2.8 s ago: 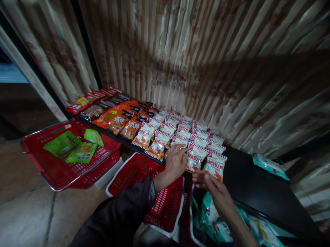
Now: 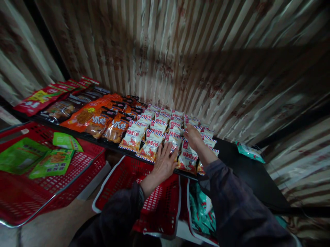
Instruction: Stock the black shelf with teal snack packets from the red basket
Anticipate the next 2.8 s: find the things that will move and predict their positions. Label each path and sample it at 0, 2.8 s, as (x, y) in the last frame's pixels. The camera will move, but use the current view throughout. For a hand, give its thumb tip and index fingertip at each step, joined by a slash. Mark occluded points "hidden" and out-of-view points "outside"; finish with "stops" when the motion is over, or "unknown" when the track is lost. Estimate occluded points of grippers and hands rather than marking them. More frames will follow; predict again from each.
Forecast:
left hand: (175, 162)/(177, 149) (185, 174)/(192, 162)
right hand: (187, 124)/(183, 123) (214, 127)/(207, 128)

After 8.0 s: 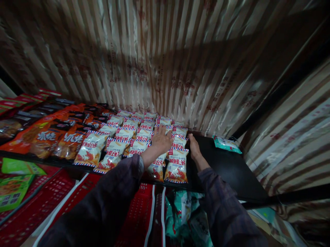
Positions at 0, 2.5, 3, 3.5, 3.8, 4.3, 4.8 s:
teal and white snack packet: (184, 204) (182, 203) (183, 203) (185, 208) (186, 213) (199, 217) (204, 207)
left hand: (173, 138)/(170, 131) (177, 211)/(171, 192) (184, 199)/(178, 196) (180, 207)/(178, 207) (180, 214)/(180, 209) (194, 213)/(192, 208) (203, 187)/(196, 190)

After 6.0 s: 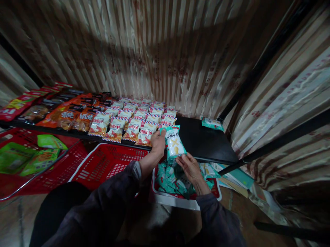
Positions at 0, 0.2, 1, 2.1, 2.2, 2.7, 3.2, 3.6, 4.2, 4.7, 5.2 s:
teal and white snack packet: (174, 143) (176, 143) (177, 142) (178, 144) (177, 145) (178, 143) (184, 142) (186, 141) (180, 139) (178, 139) (180, 142)
left hand: (166, 129)/(164, 136) (167, 129)/(166, 136) (168, 127)/(166, 133) (169, 134)/(170, 133) (171, 132)/(172, 131) (175, 128)/(173, 131) (175, 129)/(175, 131) (185, 129)/(182, 135) (175, 127)/(171, 131) (174, 127)/(170, 131) (173, 131)/(170, 135)
right hand: (182, 155)/(184, 155) (181, 154)/(183, 155) (183, 154)/(185, 153) (186, 154)/(188, 157) (185, 154)/(188, 157) (186, 155)/(188, 157) (191, 153)/(193, 153) (187, 158)/(182, 158) (183, 158)/(179, 155) (191, 151)/(190, 150) (190, 152)/(191, 156)

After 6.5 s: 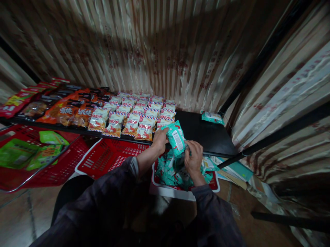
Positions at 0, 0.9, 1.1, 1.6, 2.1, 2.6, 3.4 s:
teal and white snack packet: (176, 139) (189, 133) (195, 132) (191, 133) (188, 135) (190, 137) (193, 137)
left hand: (169, 128)/(168, 130) (178, 126)/(180, 127) (181, 137)/(181, 135) (188, 140)/(186, 135) (182, 142)/(181, 136) (187, 143)/(183, 141) (190, 143)/(186, 141)
right hand: (189, 149)/(184, 142) (195, 145)/(197, 137) (203, 143)/(204, 138) (199, 142)/(196, 141) (191, 143)/(187, 141) (193, 145)/(189, 144) (196, 145)/(191, 143)

